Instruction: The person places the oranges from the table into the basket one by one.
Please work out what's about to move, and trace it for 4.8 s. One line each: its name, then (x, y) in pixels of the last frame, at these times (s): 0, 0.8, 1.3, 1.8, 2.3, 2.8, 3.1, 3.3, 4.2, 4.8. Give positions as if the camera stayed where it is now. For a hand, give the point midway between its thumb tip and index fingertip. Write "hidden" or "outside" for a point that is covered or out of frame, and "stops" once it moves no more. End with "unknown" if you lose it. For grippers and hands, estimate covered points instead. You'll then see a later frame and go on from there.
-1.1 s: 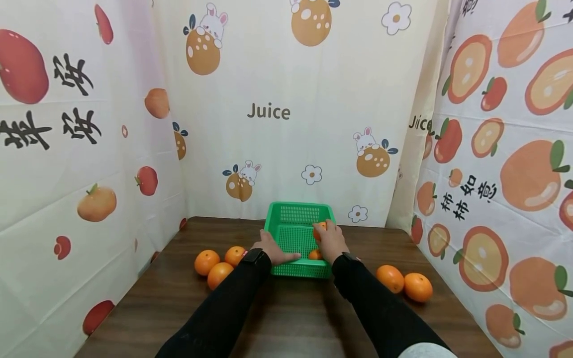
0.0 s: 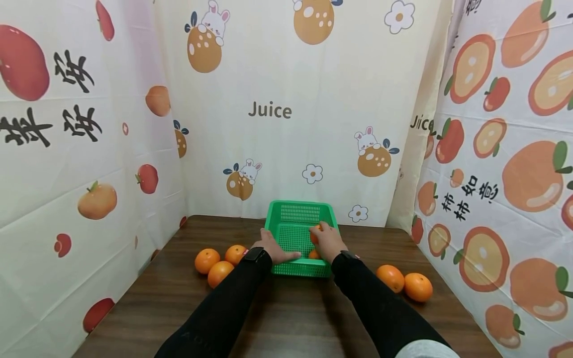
right hand: (311, 238) (311, 241) (312, 241) (315, 242) (315, 242) (315, 243) (315, 242) (317, 238) (332, 245) (356, 260)

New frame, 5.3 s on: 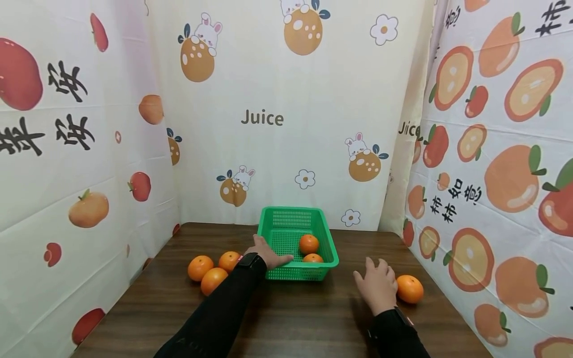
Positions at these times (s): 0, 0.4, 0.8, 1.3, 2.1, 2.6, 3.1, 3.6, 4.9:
orange: (383, 278) (383, 276) (359, 280) hidden hidden (346, 301) (346, 304) (345, 305) (334, 282)
right hand: (363, 268) (368, 273) (355, 280) (341, 297) (339, 309) (343, 311) (340, 311) (338, 313) (325, 284)

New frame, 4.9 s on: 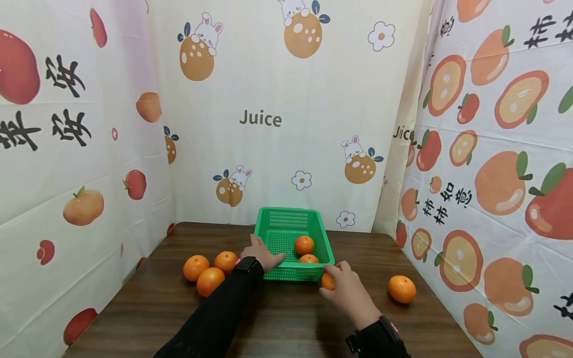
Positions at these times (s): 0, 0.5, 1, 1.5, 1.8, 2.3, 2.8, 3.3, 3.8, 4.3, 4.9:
orange: (330, 281) (327, 275) (325, 272) (321, 266) (321, 265) (322, 264) (324, 265) (323, 261) (319, 254) (313, 249) (308, 247)
right hand: (322, 284) (319, 277) (316, 274) (313, 266) (312, 265) (315, 262) (317, 265) (314, 261) (310, 254) (306, 247) (300, 246)

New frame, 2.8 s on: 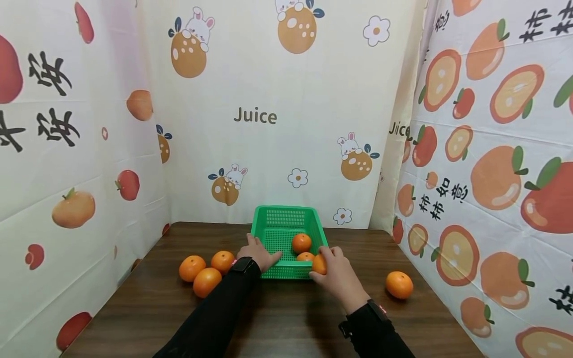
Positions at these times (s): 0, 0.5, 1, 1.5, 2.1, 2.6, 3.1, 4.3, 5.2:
orange: (321, 264) (320, 259) (316, 252) (310, 247) (305, 245) (299, 245) (295, 247) (288, 248) hidden
right hand: (314, 263) (311, 260) (307, 252) (302, 246) (297, 244) (292, 245) (287, 248) (277, 253) (275, 255)

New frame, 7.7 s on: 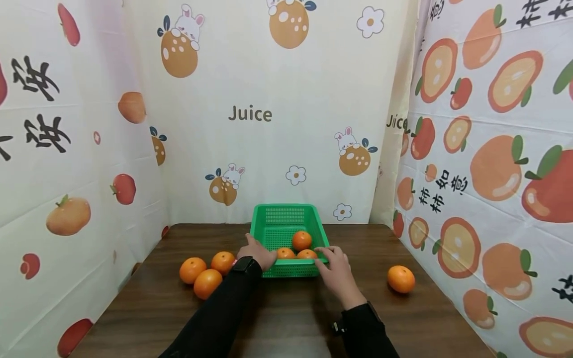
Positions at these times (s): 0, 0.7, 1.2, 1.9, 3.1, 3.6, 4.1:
orange: (401, 279) (401, 279) (401, 279) (402, 277) (371, 286) (366, 287) (363, 288)
right hand: (315, 258) (337, 277) (367, 272) (384, 279) (366, 286) (364, 292) (362, 293)

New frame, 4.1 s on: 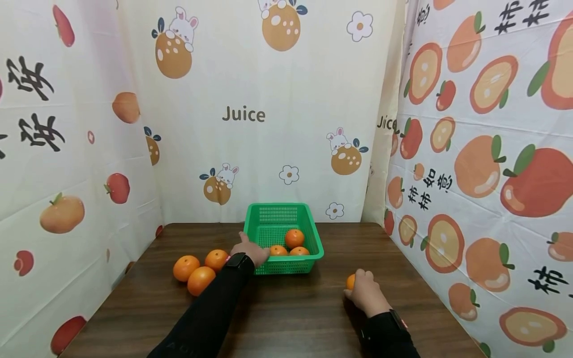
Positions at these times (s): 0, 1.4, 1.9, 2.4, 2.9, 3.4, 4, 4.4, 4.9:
orange: (354, 283) (340, 285) (338, 282) (335, 276) (330, 271) (327, 269) (324, 264) (322, 262) (319, 254)
right hand: (352, 289) (337, 289) (336, 284) (332, 276) (327, 272) (325, 270) (320, 265) (317, 262) (316, 253)

